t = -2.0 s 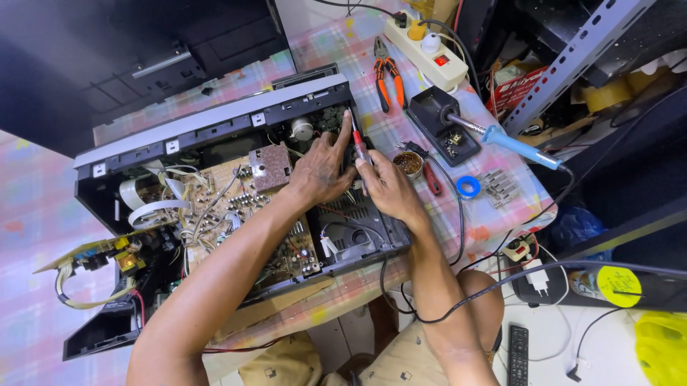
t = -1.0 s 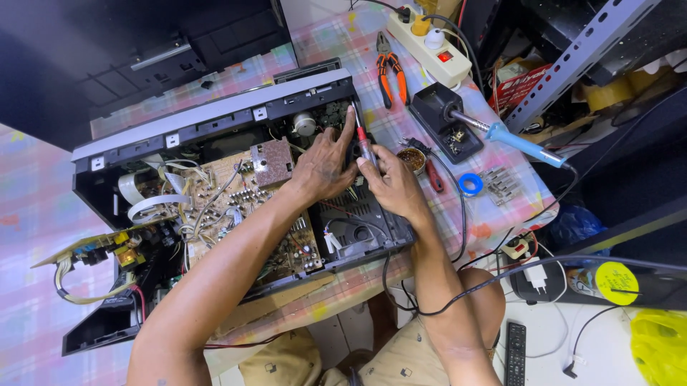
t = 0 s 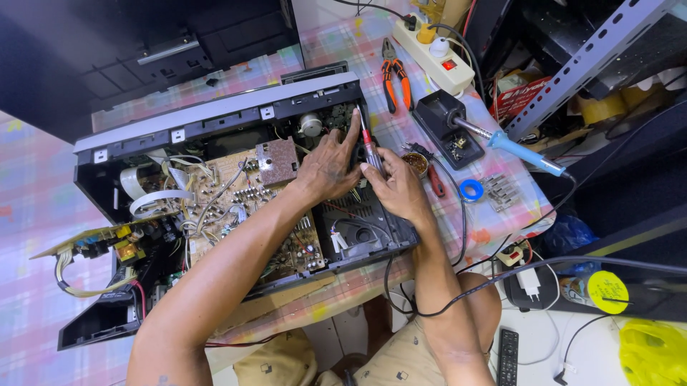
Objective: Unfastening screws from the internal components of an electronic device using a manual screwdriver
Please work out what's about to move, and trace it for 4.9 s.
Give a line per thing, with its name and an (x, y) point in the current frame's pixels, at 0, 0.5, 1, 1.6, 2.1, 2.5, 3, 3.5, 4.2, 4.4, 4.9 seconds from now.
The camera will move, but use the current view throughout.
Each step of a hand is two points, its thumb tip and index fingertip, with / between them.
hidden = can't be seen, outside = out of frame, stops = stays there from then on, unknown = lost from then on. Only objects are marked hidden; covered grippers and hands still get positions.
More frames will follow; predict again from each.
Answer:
screwdriver with clear and red handle: (369, 144) (370, 144) (370, 145) (370, 144) (368, 143) (366, 145) (359, 148) (365, 153) (385, 166) (389, 163) (399, 149)
left hand: (359, 167)/(356, 113) (360, 166)/(357, 112) (360, 166)/(358, 112) (360, 167)/(357, 113) (360, 166)/(355, 112) (359, 165)/(355, 113) (360, 166)/(353, 114) (333, 192)/(331, 181) (313, 281)/(285, 272) (316, 284)/(288, 274) (323, 286)/(287, 272)
right hand: (364, 168)/(366, 154) (366, 167)/(366, 155) (366, 167)/(366, 156) (371, 160)/(365, 156) (367, 162)/(364, 153) (360, 164)/(360, 160) (355, 167)/(352, 164) (361, 165)/(358, 171) (385, 184)/(377, 180) (393, 190)/(389, 171) (401, 160)/(408, 147)

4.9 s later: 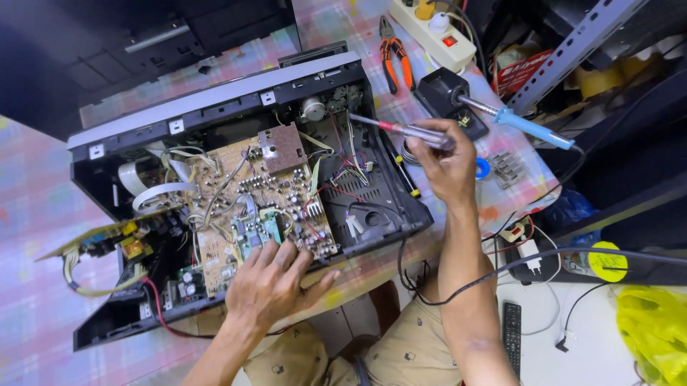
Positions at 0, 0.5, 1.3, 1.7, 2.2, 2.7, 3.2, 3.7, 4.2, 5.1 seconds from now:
screwdriver with clear and red handle: (408, 131) (403, 133) (420, 144) (463, 136) (359, 152) (367, 154) (363, 151) (382, 142) (425, 172) (420, 153)
left hand: (338, 274)/(300, 262) (338, 274)/(299, 259) (337, 270)/(304, 260) (337, 269)/(297, 264) (325, 236)/(310, 232) (350, 191)/(350, 148) (302, 122)/(305, 111) (316, 133)/(313, 123) (334, 165)/(336, 152) (322, 153)/(322, 137)
right hand: (411, 141)/(417, 128) (411, 131)/(412, 125) (437, 137)/(436, 133) (484, 115)/(476, 117) (371, 162)/(373, 165) (372, 172)/(370, 169) (368, 162)/(364, 159) (385, 154)/(383, 143) (422, 186)/(421, 182) (418, 156)/(418, 157)

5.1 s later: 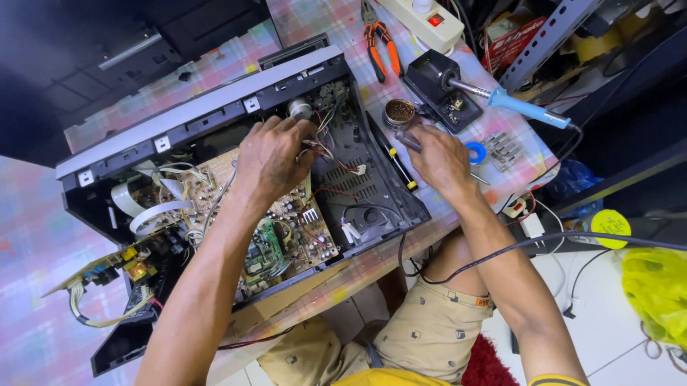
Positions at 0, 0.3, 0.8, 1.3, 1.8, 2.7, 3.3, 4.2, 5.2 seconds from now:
screwdriver with clear and red handle: (411, 143) (436, 125) (434, 179) (413, 163) (351, 130) (334, 123) (361, 125) (424, 117) (347, 92)
open black electronic device with circuit boards: (250, 202) (250, 202) (250, 202) (250, 202) (251, 200) (250, 200) (248, 201) (221, 198) (215, 183)
left hand: (310, 155)/(309, 140) (307, 146)/(304, 130) (300, 158)/(296, 130) (346, 297)/(321, 266) (353, 274)/(329, 256) (352, 268)/(331, 249) (353, 266)/(325, 255) (314, 233)/(266, 238) (304, 213)/(266, 213)
right hand: (410, 147)/(409, 146) (424, 137)/(425, 127) (412, 183)/(410, 179) (399, 170)/(402, 156) (341, 138)/(355, 143) (318, 137)/(326, 132) (346, 131)/(354, 122) (410, 130)/(426, 105) (352, 119)/(340, 103)

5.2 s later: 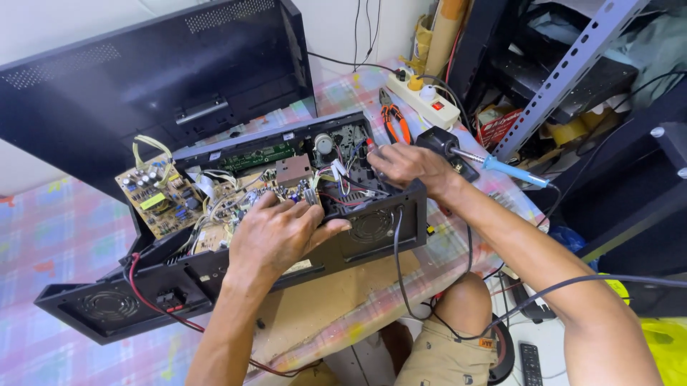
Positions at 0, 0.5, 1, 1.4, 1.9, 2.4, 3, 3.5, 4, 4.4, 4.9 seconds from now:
open black electronic device with circuit boards: (261, 211) (262, 211) (261, 212) (261, 212) (258, 214) (257, 211) (256, 210) (258, 210) (257, 210) (258, 210) (253, 197)
left hand: (346, 224)/(313, 226) (345, 225)/(311, 228) (344, 226)/(312, 229) (345, 226)/(312, 228) (343, 223)/(310, 227) (342, 216)/(311, 223) (343, 214)/(312, 221) (344, 216)/(313, 220) (346, 216)/(314, 221) (345, 219)/(315, 222) (336, 200)/(306, 207)
right hand: (375, 168)/(367, 156) (376, 166)/(364, 155) (370, 168)/(364, 155) (371, 172)/(364, 155) (364, 171)/(363, 157) (371, 163)/(370, 146) (374, 163)/(375, 158) (369, 160)/(369, 152) (369, 161)/(371, 152) (380, 151)/(378, 145) (376, 154)/(375, 149)

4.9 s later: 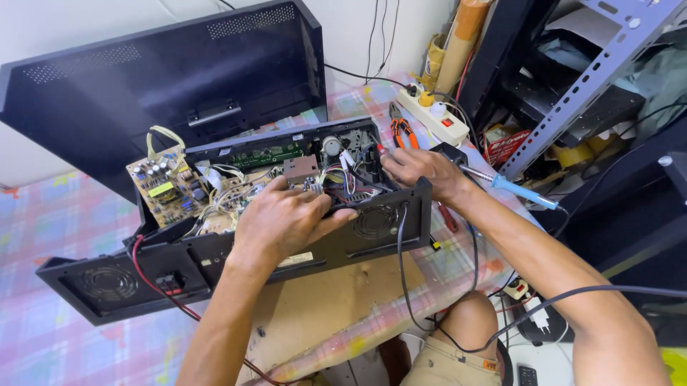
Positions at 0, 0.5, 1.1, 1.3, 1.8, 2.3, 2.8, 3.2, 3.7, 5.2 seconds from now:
right hand: (388, 168)/(388, 163) (382, 174)/(371, 165) (379, 168)/(367, 158) (378, 167)/(367, 157) (379, 163)/(382, 153) (379, 169)/(377, 159) (377, 174)/(375, 161) (378, 170)/(378, 156) (374, 168)/(377, 157) (381, 165)/(380, 154)

